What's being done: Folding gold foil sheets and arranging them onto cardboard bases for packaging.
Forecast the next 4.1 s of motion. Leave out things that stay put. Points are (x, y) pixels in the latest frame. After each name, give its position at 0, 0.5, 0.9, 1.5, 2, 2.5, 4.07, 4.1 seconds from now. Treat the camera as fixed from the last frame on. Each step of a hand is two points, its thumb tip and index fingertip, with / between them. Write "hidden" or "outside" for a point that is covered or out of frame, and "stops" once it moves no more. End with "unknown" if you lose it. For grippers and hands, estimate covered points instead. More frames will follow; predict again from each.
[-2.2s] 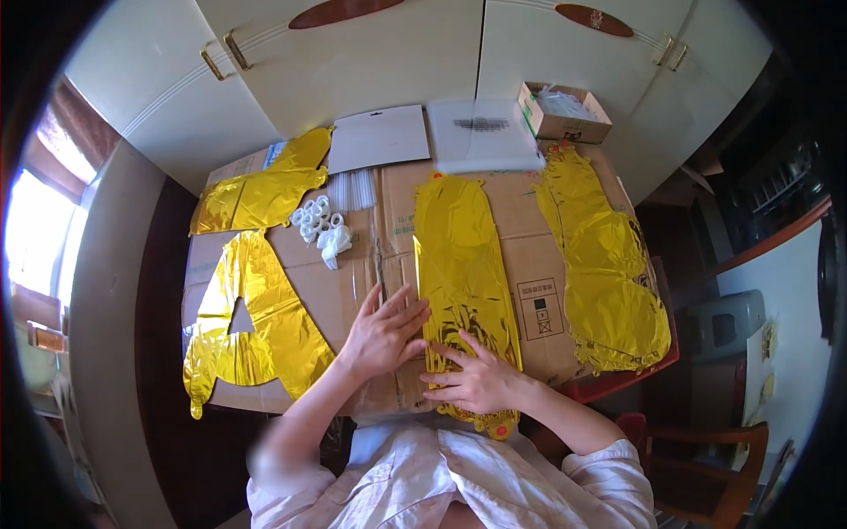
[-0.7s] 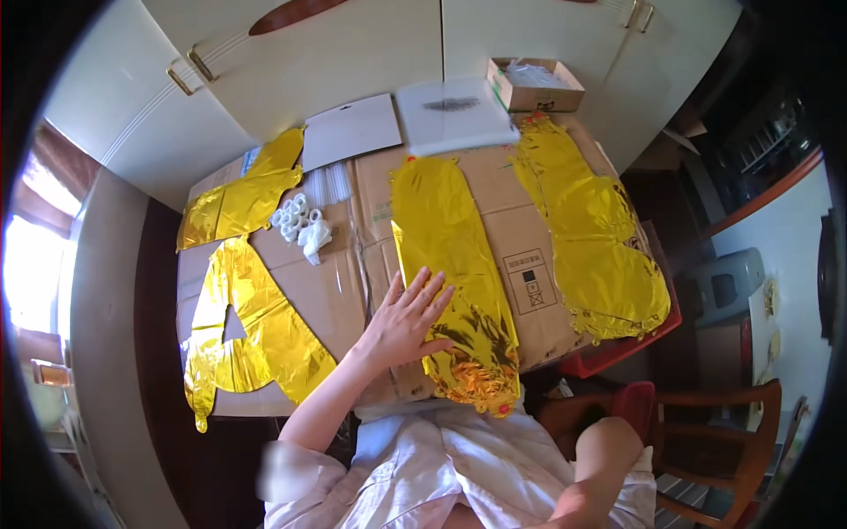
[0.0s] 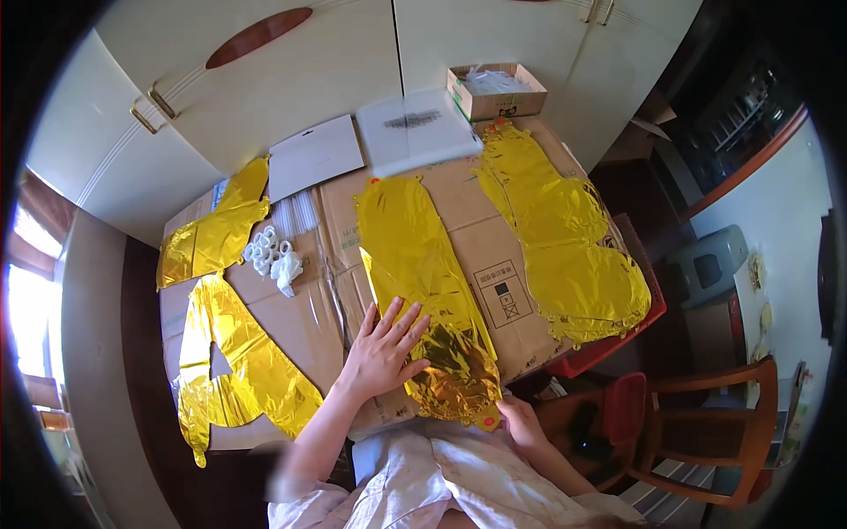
right hand: (498, 401)/(486, 404) (498, 402)/(491, 407) (501, 413)/(498, 422) (501, 414)/(495, 419) (502, 410)/(505, 414) (445, 386)/(438, 360) (421, 360)/(407, 331) (421, 360)/(407, 331)

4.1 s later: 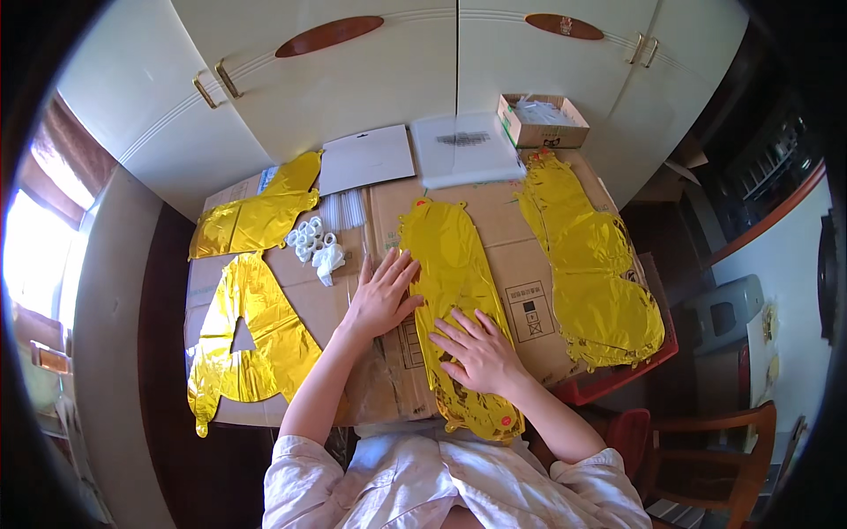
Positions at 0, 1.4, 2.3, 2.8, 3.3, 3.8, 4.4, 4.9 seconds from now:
cardboard backing card with FALL print: (367, 159) (367, 159) (367, 159) (367, 159) (367, 159) (369, 156) (372, 149) (236, 245)
left hand: (419, 300)/(414, 261) (418, 330)/(398, 249) (425, 314)/(398, 246) (414, 260)/(391, 228) (384, 237)/(379, 214) (382, 190)/(381, 168) (372, 171)/(372, 171) (209, 285)/(202, 270)
right hand: (444, 364)/(434, 334) (445, 366)/(437, 337) (453, 391)/(430, 384) (455, 398)/(431, 391) (458, 389)/(431, 379) (496, 408)/(488, 386) (511, 402)/(507, 383) (508, 405)/(500, 389)

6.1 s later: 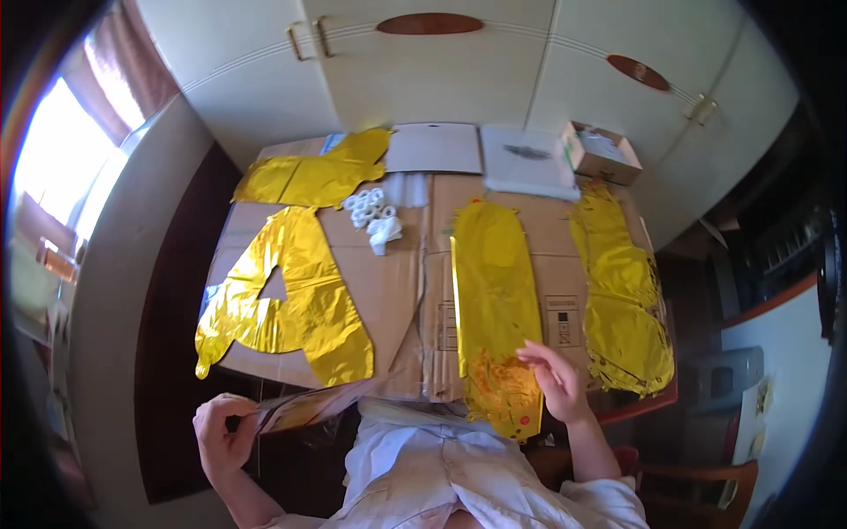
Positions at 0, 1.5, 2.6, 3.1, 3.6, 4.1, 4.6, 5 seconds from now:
long folded gold foil balloon stack: (498, 304) (498, 304) (498, 304) (495, 354) (490, 285) (490, 284) (491, 355) (492, 355)
cardboard backing card with FALL print: (315, 403) (505, 281) (504, 283) (503, 285) (493, 280) (493, 280) (499, 285) (498, 287)
left hand: (255, 409)/(248, 409) (492, 331)/(511, 303) (491, 328)/(510, 302) (488, 315)/(511, 300) (481, 320)/(496, 295) (481, 315)/(500, 290) (488, 310)/(505, 284) (489, 322)/(507, 299)
right hand: (534, 372)/(529, 340) (521, 379)/(521, 350) (541, 413)/(532, 388) (532, 395)/(519, 382) (521, 284)/(534, 293) (521, 299)/(525, 288) (530, 383)/(523, 376) (525, 388)/(520, 375)

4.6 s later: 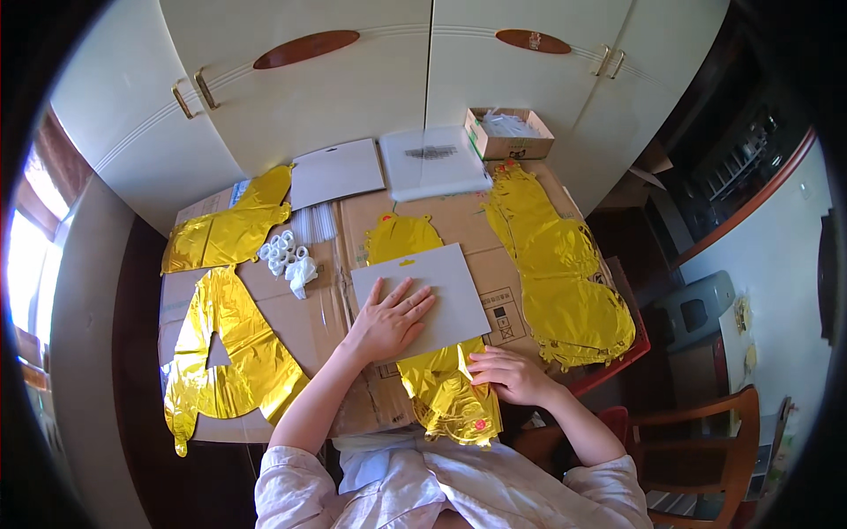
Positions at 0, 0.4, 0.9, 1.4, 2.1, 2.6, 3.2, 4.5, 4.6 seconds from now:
long folded gold foil balloon stack: (437, 368) (437, 368) (437, 369) (438, 369) (437, 370) (428, 339) (421, 306) stops
left hand: (421, 325)/(432, 295) (425, 336)/(438, 309) (426, 343)/(441, 320) unknown
right hand: (485, 384)/(474, 380) (481, 390)/(471, 380) (481, 396)/(462, 374) (487, 382)/(465, 351) (482, 372)/(466, 363) (464, 336)/(459, 328) (456, 338)/(459, 305) (453, 319)/(462, 312) (453, 318)/(463, 313)

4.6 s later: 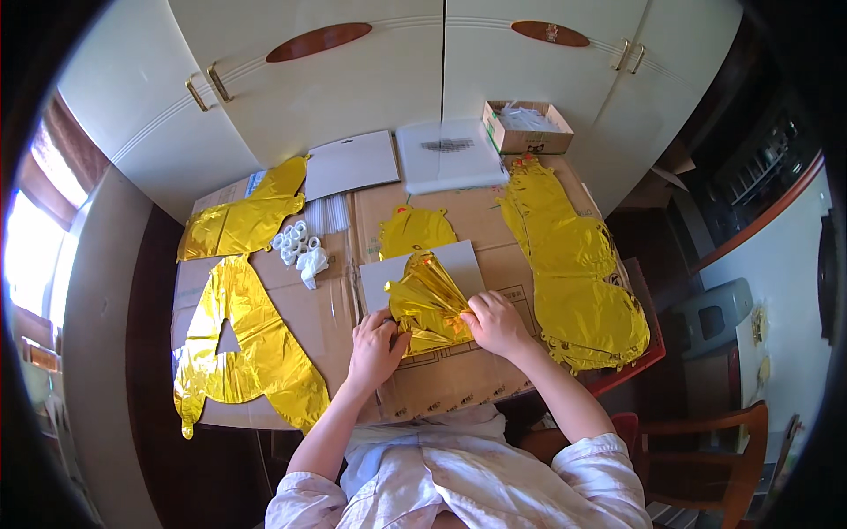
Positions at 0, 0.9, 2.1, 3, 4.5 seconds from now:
long folded gold foil balloon stack: (427, 303) (425, 295) (424, 284) (427, 283) (434, 311)
cardboard backing card with FALL print: (426, 299) (423, 299) (423, 299) (423, 299) (532, 235)
left hand: (406, 337)/(393, 338) (413, 343)/(411, 328) (481, 377)/(463, 319) unknown
right hand: (463, 314)/(474, 309) (456, 312)/(461, 277) (458, 310)/(464, 276) (449, 246)/(462, 229) (611, 267)/(613, 264)

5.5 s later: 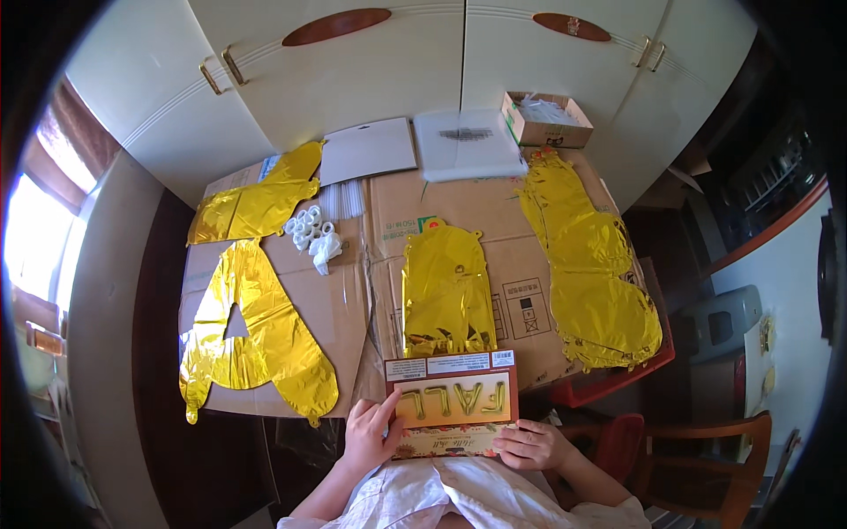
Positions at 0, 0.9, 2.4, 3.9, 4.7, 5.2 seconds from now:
long folded gold foil balloon stack: (447, 302) (447, 302) (440, 261) (440, 255) (440, 325) (442, 324)
cardboard backing card with FALL print: (451, 403) (453, 379) hidden (456, 342) stops
left hand: (399, 421)/(395, 386) (408, 379)/(402, 352) unknown
right hand: (505, 452)/(507, 452) (480, 400)/(478, 366) (463, 256)/(487, 222) (464, 275)/(471, 265) (479, 306)/(461, 298) (471, 323)/(465, 311)

